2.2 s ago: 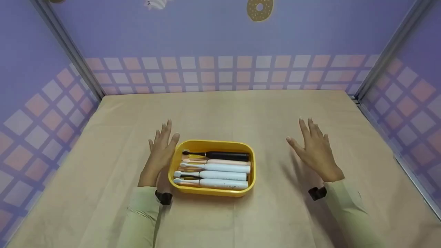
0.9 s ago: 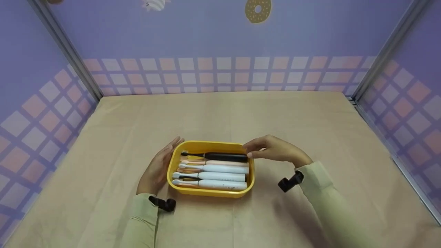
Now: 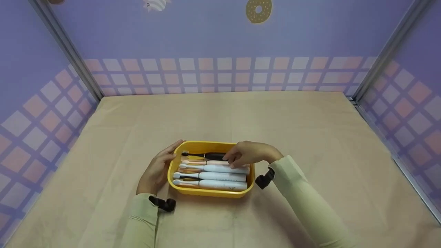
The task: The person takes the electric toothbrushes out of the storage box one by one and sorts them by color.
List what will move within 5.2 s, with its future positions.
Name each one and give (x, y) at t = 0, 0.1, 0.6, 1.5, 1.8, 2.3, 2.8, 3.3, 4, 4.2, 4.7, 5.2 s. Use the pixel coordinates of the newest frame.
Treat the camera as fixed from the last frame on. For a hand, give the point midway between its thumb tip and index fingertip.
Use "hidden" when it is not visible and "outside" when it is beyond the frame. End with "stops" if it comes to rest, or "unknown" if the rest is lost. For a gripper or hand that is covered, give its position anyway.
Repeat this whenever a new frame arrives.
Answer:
white electric toothbrush with blue bristles: (215, 168) (215, 168) (215, 168) (215, 168) (215, 168) (215, 168) (216, 168) (216, 168) (216, 167) (216, 166) (217, 158) (221, 144)
right hand: (225, 161) (223, 163) (219, 166) (220, 166) (219, 166) (221, 166) (221, 166) (222, 166) (222, 166) (223, 165) (224, 159) (226, 148)

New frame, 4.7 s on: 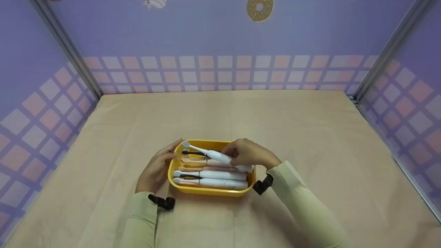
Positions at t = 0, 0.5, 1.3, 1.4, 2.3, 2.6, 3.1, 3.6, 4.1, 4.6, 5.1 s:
white electric toothbrush with blue bristles: (218, 156) (221, 143) (238, 120) (242, 117) (265, 114) (267, 116) stops
right hand: (224, 157) (226, 147) (240, 127) (243, 124) (261, 119) (263, 121) stops

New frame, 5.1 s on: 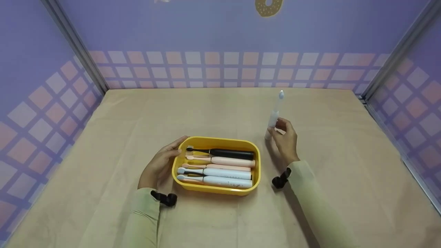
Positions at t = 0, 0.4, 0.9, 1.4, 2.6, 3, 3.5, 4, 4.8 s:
right hand: (270, 121) (274, 120) (279, 118) (276, 116) (235, 130) (229, 135) (226, 140) (225, 145) (226, 148)

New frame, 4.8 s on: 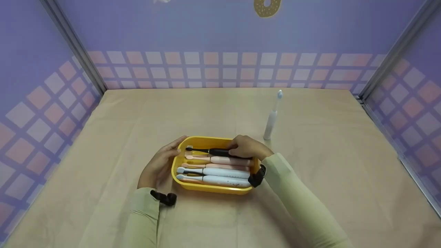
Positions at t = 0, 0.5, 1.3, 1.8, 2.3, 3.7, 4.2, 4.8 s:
black electric toothbrush: (219, 152) (219, 152) (220, 152) (220, 152) (221, 152) (220, 146) (222, 140) (227, 129)
right hand: (225, 147) (226, 148) (227, 149) (226, 150) (226, 151) (227, 148) (229, 144) (233, 135)

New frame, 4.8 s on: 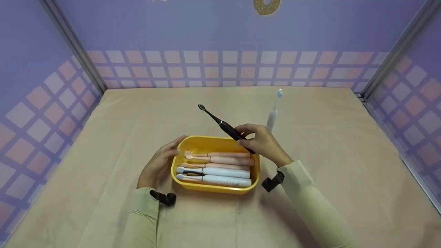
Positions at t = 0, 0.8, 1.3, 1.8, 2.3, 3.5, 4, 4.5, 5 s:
black electric toothbrush: (227, 128) (252, 111) (271, 106) (288, 105) (298, 106) (318, 111) (320, 115) stops
right hand: (233, 134) (252, 119) (270, 114) (284, 112) (294, 112) (312, 116) (314, 118) (316, 121) (316, 122)

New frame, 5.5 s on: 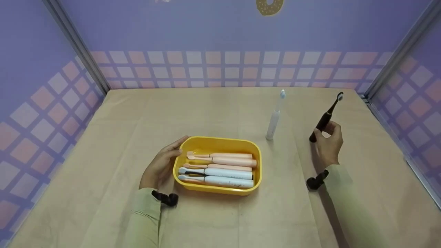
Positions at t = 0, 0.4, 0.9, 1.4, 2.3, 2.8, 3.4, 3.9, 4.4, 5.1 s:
right hand: (317, 123) (317, 123) (318, 122) (323, 120) (310, 118) (292, 117) (265, 120) (246, 126) (235, 133) (226, 148)

